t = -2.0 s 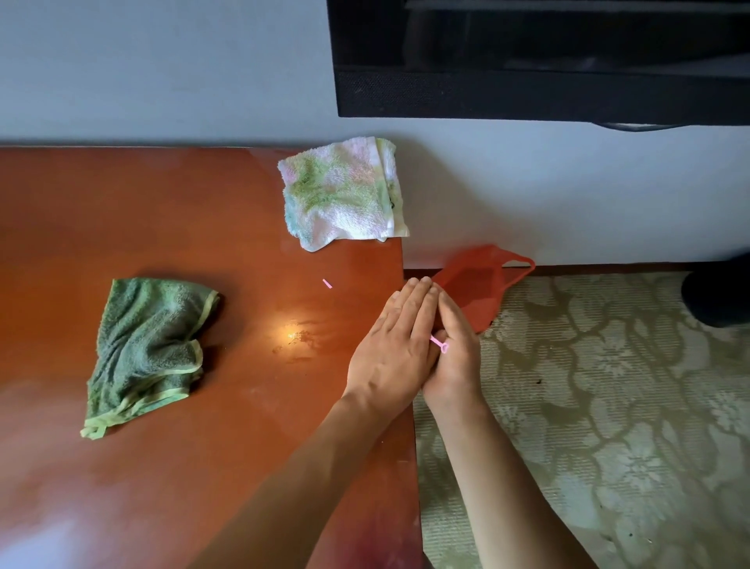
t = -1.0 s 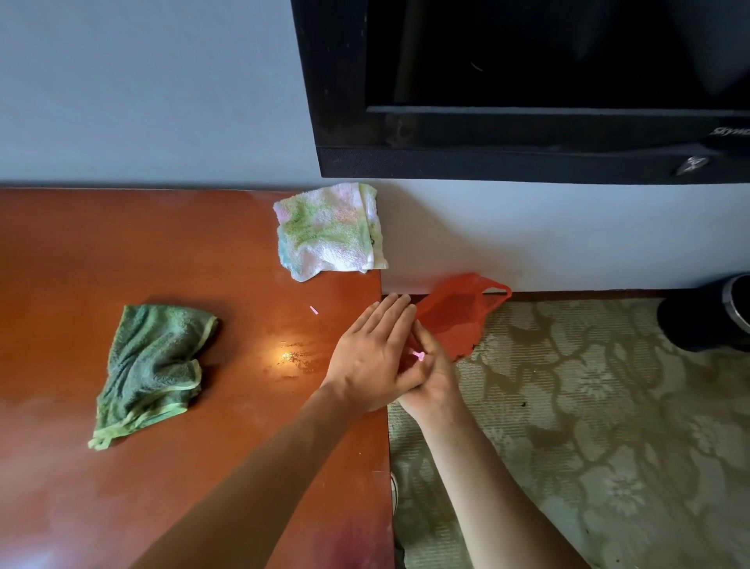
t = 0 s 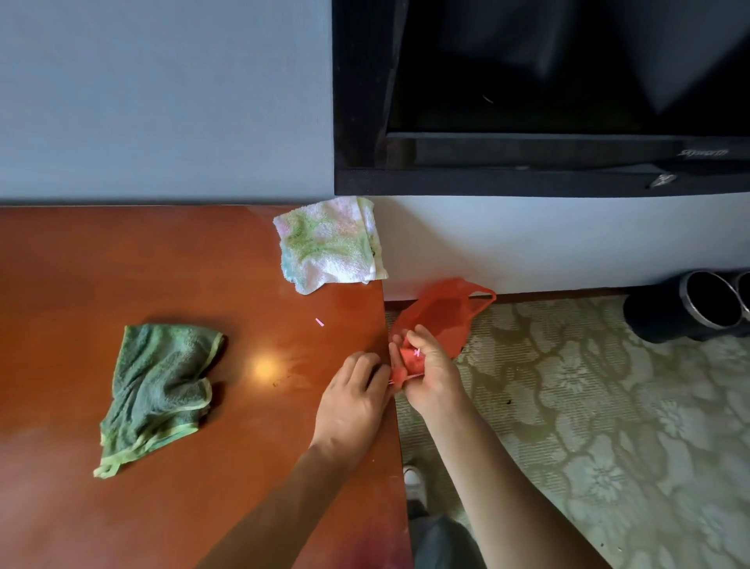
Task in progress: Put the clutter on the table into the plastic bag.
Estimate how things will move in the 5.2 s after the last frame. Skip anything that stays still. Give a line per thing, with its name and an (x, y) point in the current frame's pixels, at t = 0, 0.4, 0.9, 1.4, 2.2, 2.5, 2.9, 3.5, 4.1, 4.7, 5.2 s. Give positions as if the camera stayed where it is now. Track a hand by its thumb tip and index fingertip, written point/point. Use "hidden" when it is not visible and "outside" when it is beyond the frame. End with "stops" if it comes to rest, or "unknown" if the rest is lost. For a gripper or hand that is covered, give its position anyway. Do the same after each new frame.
bunch of pink and red plastic scraps: (409, 361) (449, 329) (468, 340) (461, 322) hidden hidden hidden hidden hidden hidden hidden
red plastic bag: (443, 317) (443, 317) (443, 317) (443, 317) (447, 319) (455, 315) (457, 314) (460, 312) (418, 324) stops
left hand: (389, 379)/(379, 368) (423, 354)/(429, 334) (453, 349)/(450, 340) (425, 355)/(428, 338) (431, 328)/(426, 316) (435, 320)/(434, 298) (425, 314)/(425, 314) (432, 323)/(435, 321) (445, 337)/(444, 337) (355, 380)/(357, 374) (323, 370)/(325, 369)
right hand: (398, 338)/(409, 328) (435, 321)/(441, 320) (455, 334)/(450, 327) (451, 322)/(451, 317) (465, 305)/(461, 313) (473, 318)/(468, 316) (474, 318)/(468, 315) (465, 320)/(461, 319) (456, 318)/(449, 312) (315, 334)/(312, 315) (374, 320)/(361, 325)

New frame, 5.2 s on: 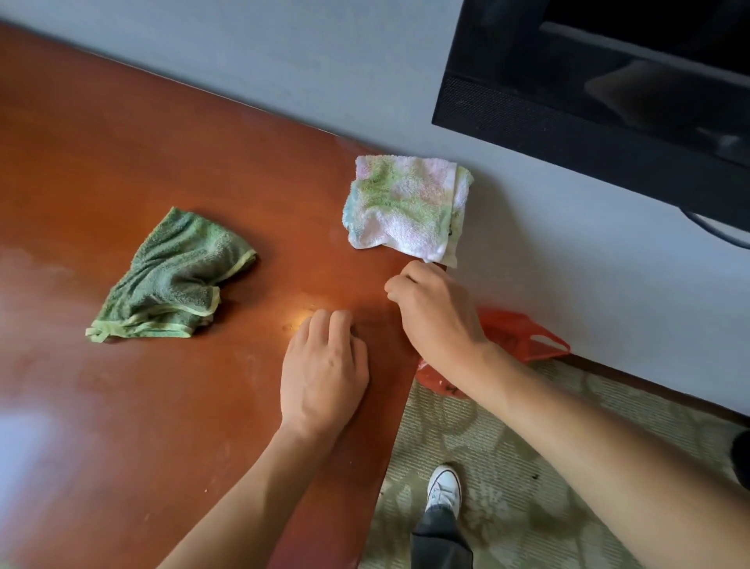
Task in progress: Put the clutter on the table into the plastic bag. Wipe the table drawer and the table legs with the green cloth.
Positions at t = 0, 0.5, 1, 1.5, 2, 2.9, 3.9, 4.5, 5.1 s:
green cloth: (173, 279) (173, 279) (173, 279) (160, 263) (177, 305) (345, 309) (235, 429) (322, 265) (392, 213)
pastel multicolored towel: (407, 208) (407, 208) (407, 208) (354, 199) (237, 181) stops
left hand: (341, 336)/(344, 336) (343, 335)/(344, 337) (321, 327)/(326, 317) (191, 289)/(187, 238) (233, 339)/(207, 306) (260, 319)/(266, 267) (238, 316)/(264, 273) (247, 313)/(270, 265) (239, 306)/(265, 262)
right hand: (421, 310)/(403, 307) (445, 285)/(441, 286) (486, 306)/(473, 283) (339, 204)/(340, 203) (288, 278)/(283, 228) (347, 320)/(349, 289) (230, 452)/(218, 417) (319, 290)/(306, 261) (376, 228)/(387, 198)

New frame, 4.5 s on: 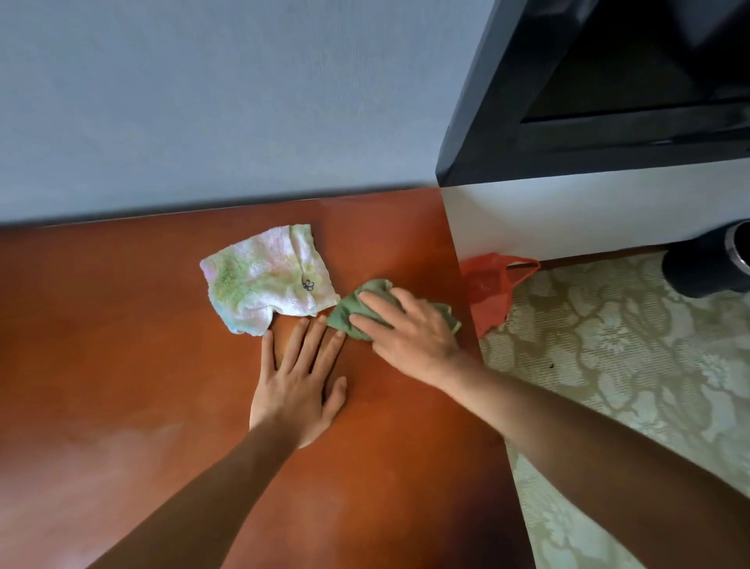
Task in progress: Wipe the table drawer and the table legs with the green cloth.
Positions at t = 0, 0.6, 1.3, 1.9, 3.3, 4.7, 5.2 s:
green cloth: (381, 311) (405, 245) (418, 204) (408, 238) (396, 335) (95, 464) (94, 450)
left hand: (339, 375)/(332, 329) (328, 373)/(326, 329) (329, 373)/(328, 329) (329, 358)/(328, 331) (257, 421)/(252, 380) (21, 498)/(41, 453) (146, 442)/(146, 397)
right hand: (382, 329)/(361, 313) (394, 260)/(389, 233) (404, 221)/(411, 195) (397, 260)/(400, 235) (387, 356)/(384, 327) (77, 490)/(91, 437) (222, 452)/(237, 408)

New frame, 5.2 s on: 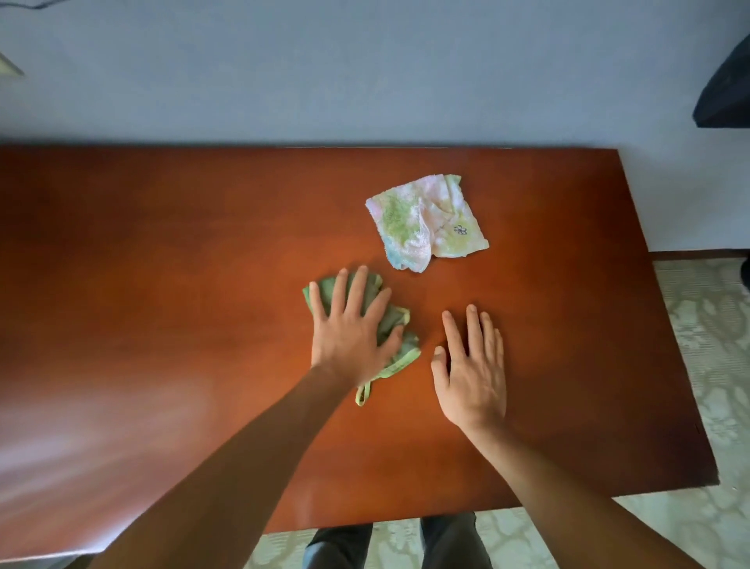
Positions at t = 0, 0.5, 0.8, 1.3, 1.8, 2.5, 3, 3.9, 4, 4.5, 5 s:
green cloth: (363, 326) (416, 468) (551, 448) (586, 471) (595, 465) (625, 493) (559, 498) (632, 482) (632, 483) (650, 485) (616, 479)
left hand: (395, 328)/(380, 297) (451, 477)/(430, 463) (591, 471)/(571, 434) (551, 481)/(534, 429) (527, 503)/(504, 438) (526, 510)/(499, 450) (503, 515)/(533, 485) (515, 510)/(525, 475) (523, 510)/(536, 474) (524, 508)/(539, 479) (525, 509)/(540, 479)
right hand: (445, 349)/(453, 316) (454, 372)/(453, 339) (617, 475)/(600, 433) (594, 523)/(598, 464) (591, 473)/(597, 438) (623, 496)/(657, 484) (553, 496)/(583, 489) (656, 490)/(685, 483) (661, 495)/(695, 489) (676, 495)/(704, 485) (641, 483)/(655, 477)

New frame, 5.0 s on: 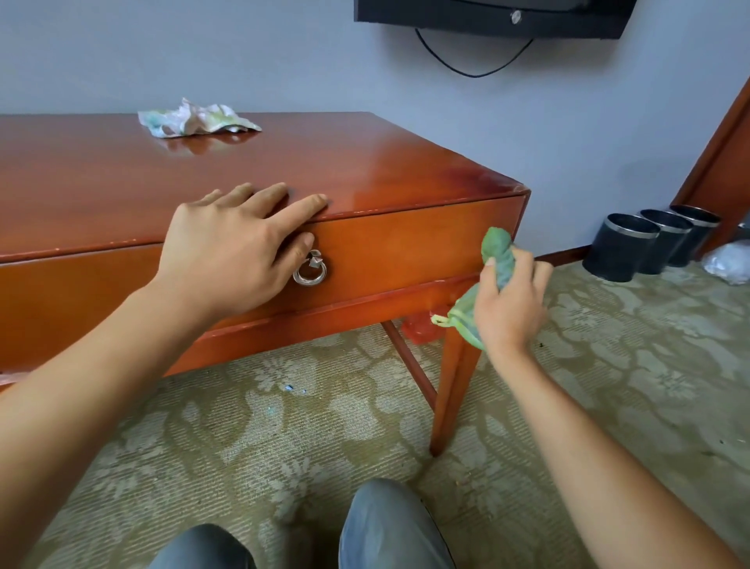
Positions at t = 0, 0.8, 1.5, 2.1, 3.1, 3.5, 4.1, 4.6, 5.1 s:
green cloth: (483, 287) (428, 293) (356, 283) (303, 322) (203, 351) (198, 319) (191, 292) (133, 301) (52, 309)
left hand: (309, 229)/(316, 191) (307, 230)/(313, 193) (234, 263)/(205, 203) (212, 265)/(212, 202) (206, 274)/(200, 205) (101, 293)/(81, 219) (82, 296)/(67, 224) outside/(17, 226) outside
right hand: (495, 261)/(508, 256) (426, 268)/(435, 243) (351, 261)/(364, 233) (306, 314)/(290, 297) (190, 350)/(186, 318) (170, 316)/(195, 281) (152, 299)/(120, 283) (71, 298)/(59, 269) (30, 289)/(52, 247)

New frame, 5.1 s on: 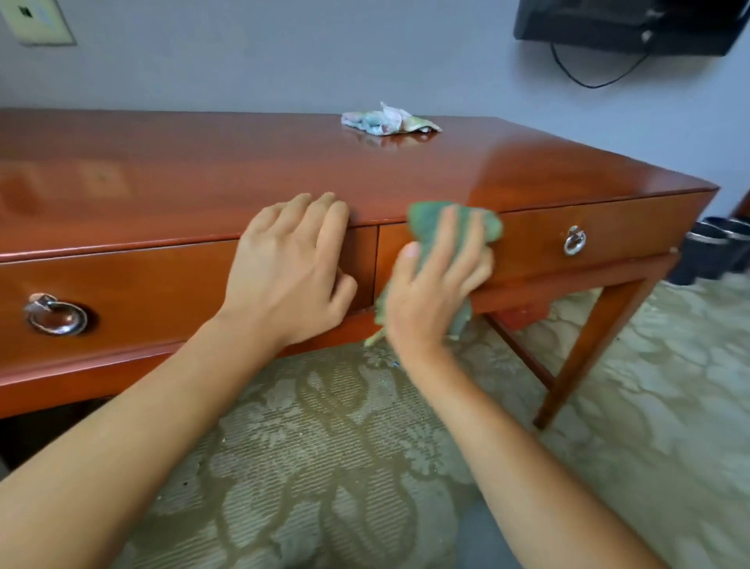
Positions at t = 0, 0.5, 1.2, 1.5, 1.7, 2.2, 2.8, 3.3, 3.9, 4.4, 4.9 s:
green cloth: (439, 258) (484, 255) (439, 287) (528, 277) (531, 275) (642, 265) (475, 297) (440, 306) (339, 275) (327, 273) (288, 293)
left hand: (337, 270)/(330, 211) (341, 273)/(336, 208) (356, 271)/(345, 203) (379, 275)/(348, 202) (433, 274)/(404, 206) (510, 248)/(477, 197) (484, 223)/(482, 196) (262, 281)/(214, 214) (210, 297)/(226, 213) (204, 316)/(226, 216) (332, 359)/(273, 290)
right hand: (423, 243)/(451, 213) (489, 242)/(527, 223) (440, 284)/(468, 262) (542, 271)/(567, 257) (541, 270)/(569, 261) (676, 255)/(694, 259) (462, 297)/(485, 281) (452, 292)/(485, 276) (301, 265)/(324, 228) (284, 271)/(308, 224) (348, 330)/(283, 246)

